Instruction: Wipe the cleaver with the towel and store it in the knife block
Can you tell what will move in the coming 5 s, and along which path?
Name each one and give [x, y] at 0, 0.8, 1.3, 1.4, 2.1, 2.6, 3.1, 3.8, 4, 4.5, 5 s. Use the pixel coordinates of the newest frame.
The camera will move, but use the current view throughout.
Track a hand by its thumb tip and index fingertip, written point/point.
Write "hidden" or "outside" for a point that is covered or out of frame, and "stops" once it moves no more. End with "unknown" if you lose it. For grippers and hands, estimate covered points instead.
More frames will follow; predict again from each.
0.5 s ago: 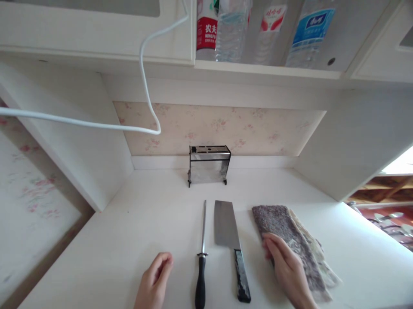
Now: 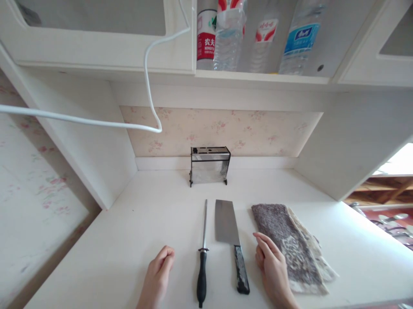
steel cleaver with mottled black handle: [229, 236] [229, 236] [229, 236] [229, 236] [242, 215] [247, 139] [227, 132] [227, 135] [224, 139] [227, 142] [225, 143]
left hand: [176, 252]/[171, 267] [181, 252]/[179, 262] [184, 254]/[182, 264] [185, 254]/[183, 265] [185, 256]/[184, 267] stops
right hand: [260, 238]/[255, 235] [252, 238]/[247, 237] [249, 243]/[242, 244] [250, 252]/[239, 249] [252, 230]/[250, 226] [252, 132]/[255, 133] [228, 121]/[232, 122] [229, 121]/[232, 123] [224, 127]/[228, 130] [221, 146]/[224, 148] [219, 149]/[226, 145]

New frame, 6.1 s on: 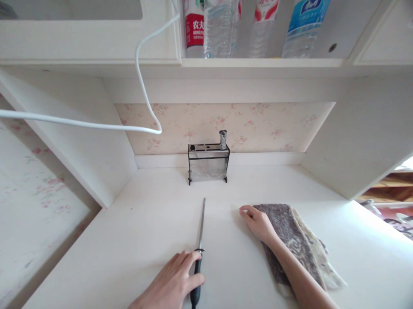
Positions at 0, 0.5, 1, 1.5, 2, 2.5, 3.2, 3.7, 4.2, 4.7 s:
honing steel with black handle: [199, 249] [198, 235] [178, 205] [192, 180] [201, 132] [205, 111] [202, 111] [205, 114] [209, 138] [207, 140]
left hand: [185, 281]/[199, 284] [184, 266]/[200, 262] [168, 208]/[165, 203] [192, 163]/[190, 159] [212, 116]/[201, 109] [211, 93]/[201, 90] [210, 93]/[197, 91] [212, 99]/[201, 95] [215, 128]/[211, 125] [212, 138]/[207, 134]

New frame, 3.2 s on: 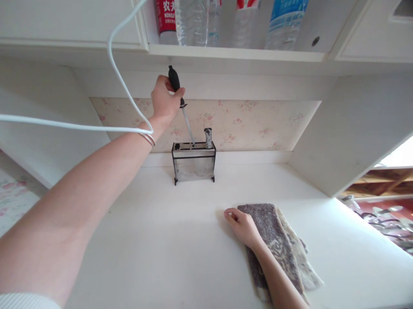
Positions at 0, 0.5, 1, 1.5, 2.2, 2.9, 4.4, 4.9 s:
steel cleaver with mottled black handle: [208, 141] [208, 141] [208, 141] [208, 141] [208, 141] [208, 141] [234, 137] [273, 141]
honing steel with black handle: [184, 107] [188, 111] [195, 136] [193, 138] [193, 137] [194, 137] [217, 135] [257, 137]
black-framed metal knife block: [194, 162] [194, 162] [194, 162] [194, 162] [194, 162] [194, 162] [215, 160] [249, 162]
left hand: [189, 87]/[175, 85] [192, 94]/[180, 89] [200, 126]/[195, 122] [197, 137]/[192, 131] [197, 138]/[193, 131] [198, 137]/[192, 134] unknown
right hand: [227, 214]/[225, 216] [227, 215]/[224, 217] [227, 215]/[224, 218] [226, 215]/[223, 218] [226, 215]/[223, 217] [227, 215]/[224, 218] [232, 154]/[230, 147] [270, 158]/[266, 149]

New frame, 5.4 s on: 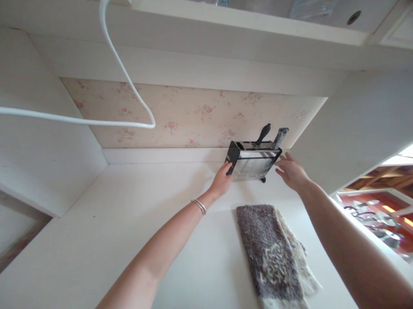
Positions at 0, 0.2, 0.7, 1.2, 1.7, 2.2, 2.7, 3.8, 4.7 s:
gray patterned towel: [274, 253] [274, 253] [300, 244] [287, 250] stops
left hand: [230, 177]/[233, 164] [213, 190]/[217, 187] [174, 230]/[176, 231] [173, 227]/[180, 227] [171, 220]/[175, 228] stops
right hand: [275, 163]/[278, 151] [262, 205]/[261, 194] [277, 229]/[275, 210] [209, 225]/[208, 219] [171, 219]/[169, 229] [170, 223]/[167, 230] stops

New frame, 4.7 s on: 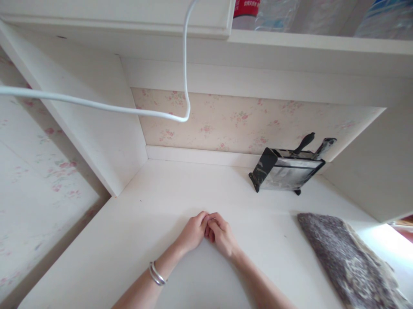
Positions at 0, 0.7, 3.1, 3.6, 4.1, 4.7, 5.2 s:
steel cleaver with mottled black handle: [323, 149] [323, 149] [302, 137] [258, 140] [249, 140] stops
honing steel with black handle: [303, 145] [303, 145] [279, 134] [238, 136] [230, 137] [231, 137] [233, 124]
black-framed metal knife block: [286, 171] [286, 171] [265, 160] [230, 161] [224, 163] stops
right hand: [209, 219]/[206, 223] [210, 219]/[206, 223] [295, 158]/[291, 148] [254, 159]/[249, 151] [246, 168]/[247, 157] [227, 225]/[222, 224] [228, 223]/[223, 222]

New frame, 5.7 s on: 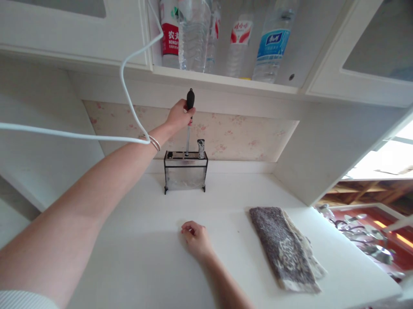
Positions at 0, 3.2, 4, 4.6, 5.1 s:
steel cleaver with mottled black handle: [201, 151] [177, 166] [104, 250] [105, 247] [103, 246]
honing steel with black handle: [190, 121] [52, 267] [65, 269] [64, 267] hidden
left hand: [193, 109]/[191, 109] outside/[34, 294] outside/[54, 299] [41, 307]/[50, 286] unknown
right hand: [186, 230]/[180, 229] [183, 167]/[195, 160] [94, 289]/[80, 299] [97, 286]/[98, 285] [171, 245]/[168, 233]

